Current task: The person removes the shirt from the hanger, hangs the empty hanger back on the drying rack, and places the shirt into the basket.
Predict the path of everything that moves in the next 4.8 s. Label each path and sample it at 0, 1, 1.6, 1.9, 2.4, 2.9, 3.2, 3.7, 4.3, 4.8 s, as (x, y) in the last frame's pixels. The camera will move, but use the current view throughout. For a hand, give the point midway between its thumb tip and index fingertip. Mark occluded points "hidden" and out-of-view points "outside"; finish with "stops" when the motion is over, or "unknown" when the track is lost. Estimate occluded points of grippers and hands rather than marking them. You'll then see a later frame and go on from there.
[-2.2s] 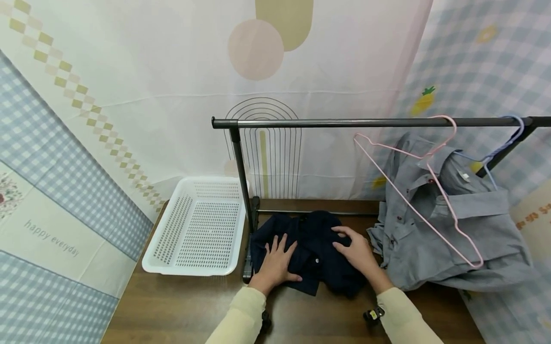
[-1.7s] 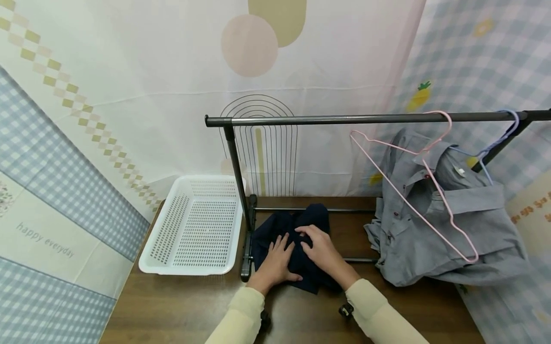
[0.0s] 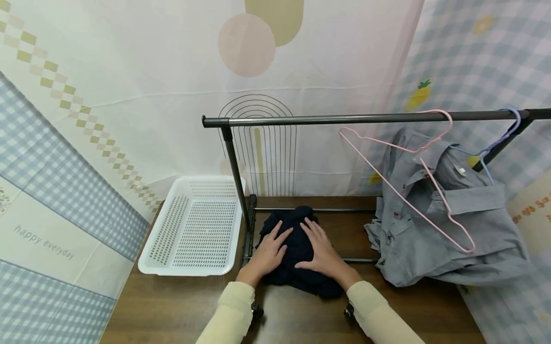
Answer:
navy blue shirt: (294, 250) (293, 251) (294, 253) (293, 253) (295, 253) (294, 254) (295, 254) (299, 252) (301, 244) (299, 234)
left hand: (292, 236) (292, 248) (293, 250) (293, 250) (293, 250) (293, 248) (294, 245) (296, 239) (298, 228) (295, 217)
right hand: (299, 243) (298, 247) (297, 250) (297, 249) (297, 250) (298, 248) (300, 245) (303, 238) (306, 228) (304, 217)

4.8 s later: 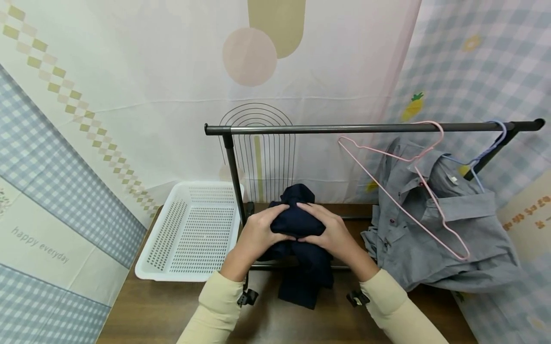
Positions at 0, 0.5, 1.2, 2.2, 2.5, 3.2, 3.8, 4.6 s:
navy blue shirt: (297, 239) (286, 231) (250, 236) (223, 239) (217, 234) (218, 235) (211, 236) (211, 237)
left hand: (293, 222) (279, 214) (240, 221) (208, 217) (200, 211) (191, 203) (191, 210) (197, 218)
right hand: (301, 222) (288, 214) (249, 221) (221, 218) (229, 218) (284, 227) (319, 236) (336, 234)

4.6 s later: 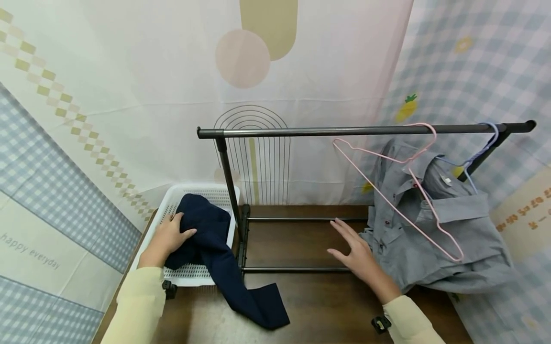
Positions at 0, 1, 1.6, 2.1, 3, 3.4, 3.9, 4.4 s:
navy blue shirt: (206, 240) (197, 240) (200, 241) (199, 242) (192, 236) stops
left hand: (191, 221) (259, 265) (276, 304) (273, 308) (225, 250) (207, 229) (211, 222) (210, 216)

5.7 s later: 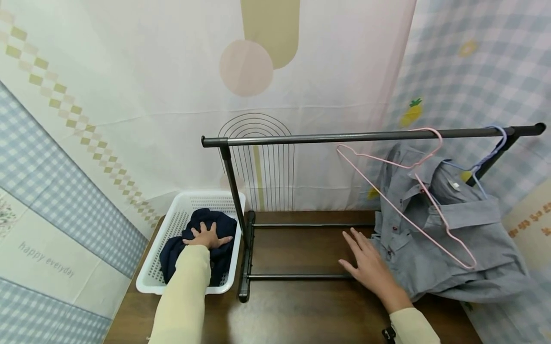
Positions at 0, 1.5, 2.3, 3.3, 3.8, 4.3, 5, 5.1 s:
left hand: (225, 229) (204, 244) unknown

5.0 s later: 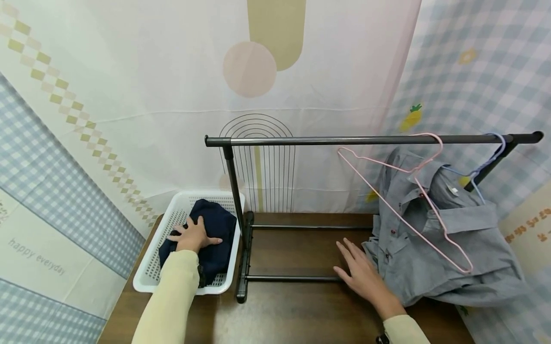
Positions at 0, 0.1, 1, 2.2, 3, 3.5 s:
left hand: (212, 228) (210, 228) (211, 231) (225, 224) (256, 234) (272, 236)
right hand: (337, 254) (337, 255) (335, 255) (350, 237) (381, 233) (432, 225)

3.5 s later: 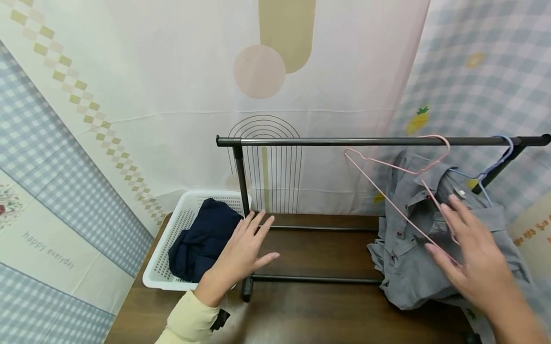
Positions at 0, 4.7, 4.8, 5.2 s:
gray button-up shirt: (443, 239) hidden (389, 266) (386, 266)
blue hanger: (479, 179) hidden (388, 225) (371, 226)

